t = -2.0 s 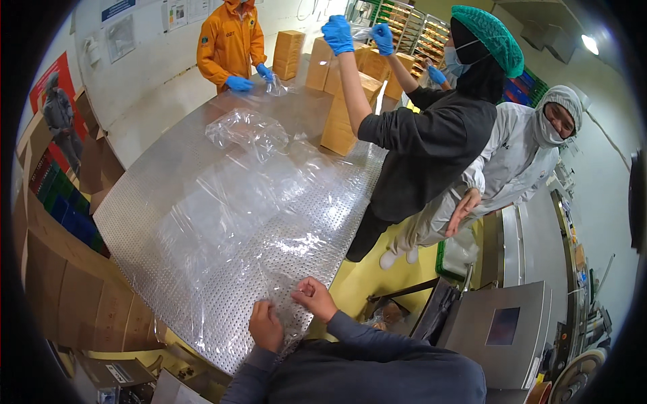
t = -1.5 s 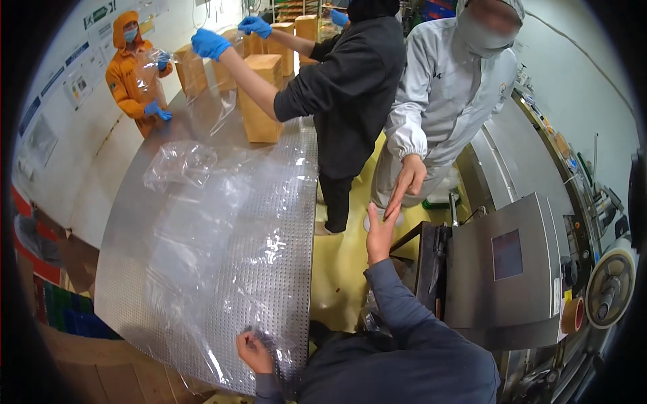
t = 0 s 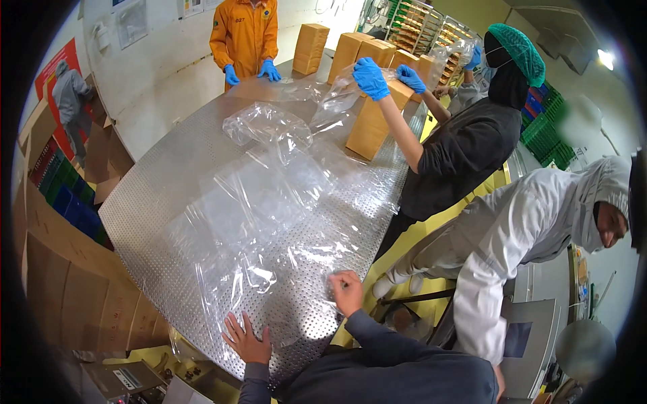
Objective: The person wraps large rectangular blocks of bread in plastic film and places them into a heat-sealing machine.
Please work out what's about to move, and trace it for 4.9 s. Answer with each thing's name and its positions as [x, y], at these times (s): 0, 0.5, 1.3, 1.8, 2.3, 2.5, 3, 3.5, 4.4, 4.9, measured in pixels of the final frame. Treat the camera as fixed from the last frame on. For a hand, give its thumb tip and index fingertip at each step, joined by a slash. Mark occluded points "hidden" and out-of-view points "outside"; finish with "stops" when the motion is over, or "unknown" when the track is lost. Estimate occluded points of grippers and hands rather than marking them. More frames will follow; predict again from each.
clear plastic bag: [271, 275] [273, 265] [273, 280] [268, 286] [314, 248] [317, 244] [335, 247] [336, 286] [279, 277] [277, 273]
left hand: [267, 331]/[243, 314] [249, 333]/[228, 320] [239, 349]/[212, 342] [223, 360]/[218, 366] [234, 257]/[230, 250] [233, 239]/[216, 231] [240, 258]/[230, 256] [259, 347]/[255, 347] [240, 341]/[236, 339] [248, 339]/[235, 339]
right hand: [334, 278]/[333, 278] [333, 265]/[328, 270] [367, 267]/[372, 271] [342, 277]/[343, 271] [408, 241]/[412, 234] [433, 257]/[437, 250] [458, 261]/[461, 253] [522, 191]/[520, 163] [247, 324]/[236, 311] [273, 328]/[263, 322]

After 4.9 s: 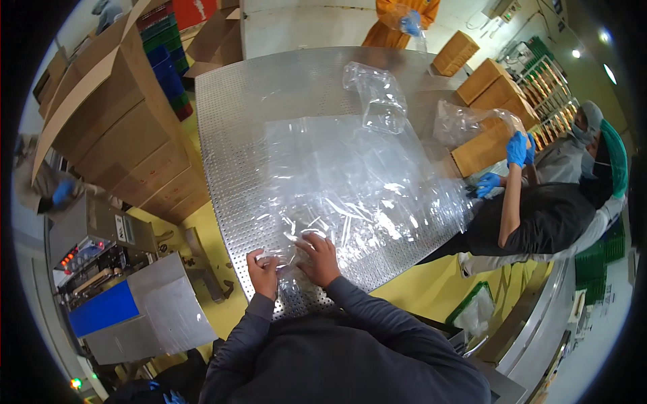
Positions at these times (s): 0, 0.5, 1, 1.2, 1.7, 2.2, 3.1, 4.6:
clear plastic bag: [344, 217] [339, 221] [326, 229] [310, 218] [300, 211] [318, 228] [326, 239] [318, 221]
left hand: [276, 259]/[263, 252] [267, 248]/[271, 249] [250, 251]/[251, 261] [227, 242]/[223, 250] [194, 241]/[196, 247] [228, 208]/[226, 205] [242, 228]/[240, 227] [344, 277]/[333, 278]
right hand: [306, 262]/[302, 251] [310, 276]/[302, 269] [390, 227]/[393, 222] [401, 198]/[407, 193] [399, 196]/[400, 197] [414, 253]/[415, 253] [390, 293]/[397, 284] [355, 274]/[353, 271]

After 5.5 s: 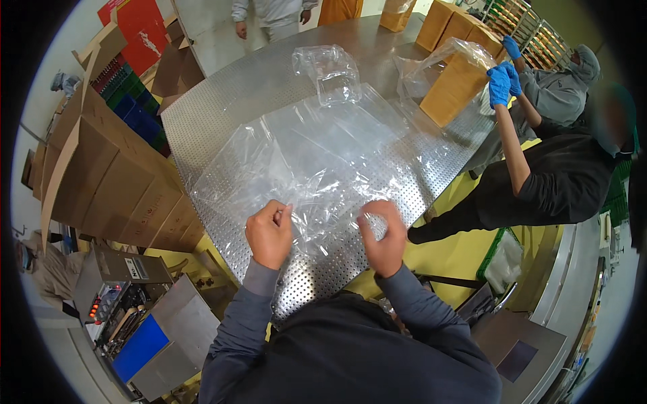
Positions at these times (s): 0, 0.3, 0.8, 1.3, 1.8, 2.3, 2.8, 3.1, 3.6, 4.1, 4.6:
clear plastic bag: [288, 182] [298, 189] [310, 192] [313, 184] [317, 188] [320, 187] [315, 192] [313, 188] [310, 192] [307, 195] [303, 195]
left hand: [287, 207]/[283, 212] [289, 209]/[286, 214] [326, 250]/[332, 241] [310, 248]/[313, 231] [305, 258]/[309, 227] [312, 259]/[317, 228] [316, 259]/[318, 228] [308, 253]/[309, 220] [308, 259]/[311, 229] [305, 268]/[311, 230] [293, 255]/[300, 230]
right hand: [357, 221]/[365, 208] [330, 240]/[337, 209] [328, 212]/[354, 184] [325, 214]/[356, 196] [339, 209]/[364, 201] [337, 213]/[362, 201] [326, 218]/[351, 200] [327, 221]/[356, 202] [307, 249]/[321, 211] [314, 231]/[342, 200] [301, 244]/[306, 221]

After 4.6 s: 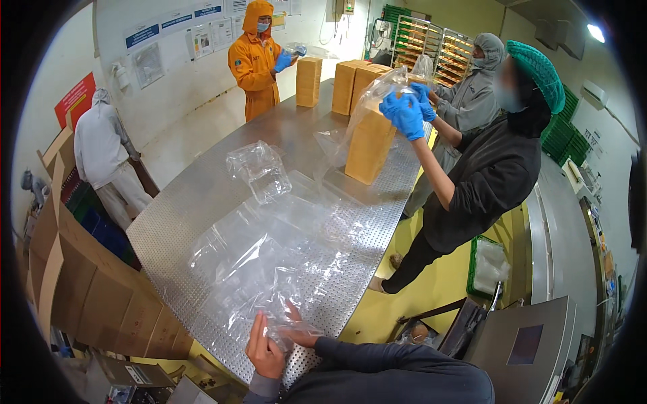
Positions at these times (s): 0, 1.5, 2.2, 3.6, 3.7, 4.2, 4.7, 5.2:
clear plastic bag: [263, 288] [266, 281] [265, 289] [246, 317] [245, 287] [270, 264] [260, 257] [248, 262]
rectangular bread loaf: [371, 141] [371, 141] [371, 141] [371, 141] [371, 141] [371, 141] [372, 137] [376, 124]
left hand: [266, 338]/[265, 317] [254, 315]/[263, 300] [271, 342]/[284, 327] [280, 359]/[277, 363] [249, 338]/[247, 336] [276, 309]/[271, 309] [279, 306]/[276, 305] [263, 314]/[251, 311]
right hand: [277, 329]/[276, 308] [271, 333]/[265, 320] [281, 337]/[281, 335] [310, 295]/[296, 282] [292, 293]/[273, 282] [341, 246]/[348, 230] [370, 175]/[376, 170] [375, 146]/[371, 134]

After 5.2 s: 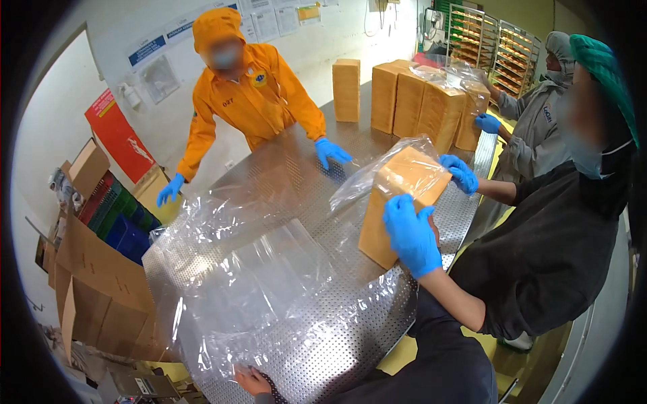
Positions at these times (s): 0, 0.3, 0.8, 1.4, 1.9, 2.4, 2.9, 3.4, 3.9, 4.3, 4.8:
clear plastic bag: [248, 318] [263, 319] [236, 300] [214, 360] [227, 364] outside outside outside outside [321, 402] [309, 382]
rectangular bread loaf: [401, 202] [390, 214] [342, 278] [295, 339] stops
left hand: [256, 372]/[246, 365] [303, 354]/[299, 354] [228, 350]/[217, 345] [248, 397]/[247, 398] outside [220, 377]/[226, 375] [223, 403]/[239, 386] outside [277, 383]/[278, 386] [257, 339]/[257, 344] [249, 315]/[246, 320]
right hand: [401, 223]/[396, 204] [389, 217]/[389, 203] [356, 288]/[362, 284] [280, 403]/[273, 396] [223, 402]/[222, 402] outside [363, 383]/[360, 381] [372, 372]/[379, 369] [360, 312]/[368, 315] [321, 278]/[324, 285] [308, 265]/[309, 265]

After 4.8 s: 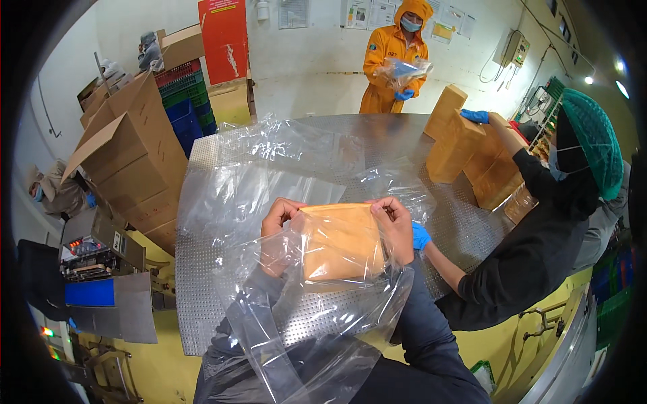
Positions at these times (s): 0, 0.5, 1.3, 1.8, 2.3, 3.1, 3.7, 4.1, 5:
clear plastic bag: [308, 303] [303, 302] [296, 302] [299, 302] [278, 306] [255, 309] [348, 214] [299, 181] [347, 179]
left hand: [306, 214]/[298, 219] [305, 209]/[296, 213] [296, 205]/[299, 212] [290, 210]/[285, 218] [283, 210]/[283, 216] [158, 194]/[177, 198] [240, 195]/[259, 171] [295, 261]/[299, 238] [284, 216]/[287, 206]
right hand: [373, 206]/[373, 207] [373, 202]/[373, 204] [368, 200]/[364, 204] [362, 208]/[360, 213] [358, 211]/[352, 219] [349, 291]/[357, 263] [463, 171]/[449, 153] [380, 251]/[364, 233] [367, 220]/[356, 213]

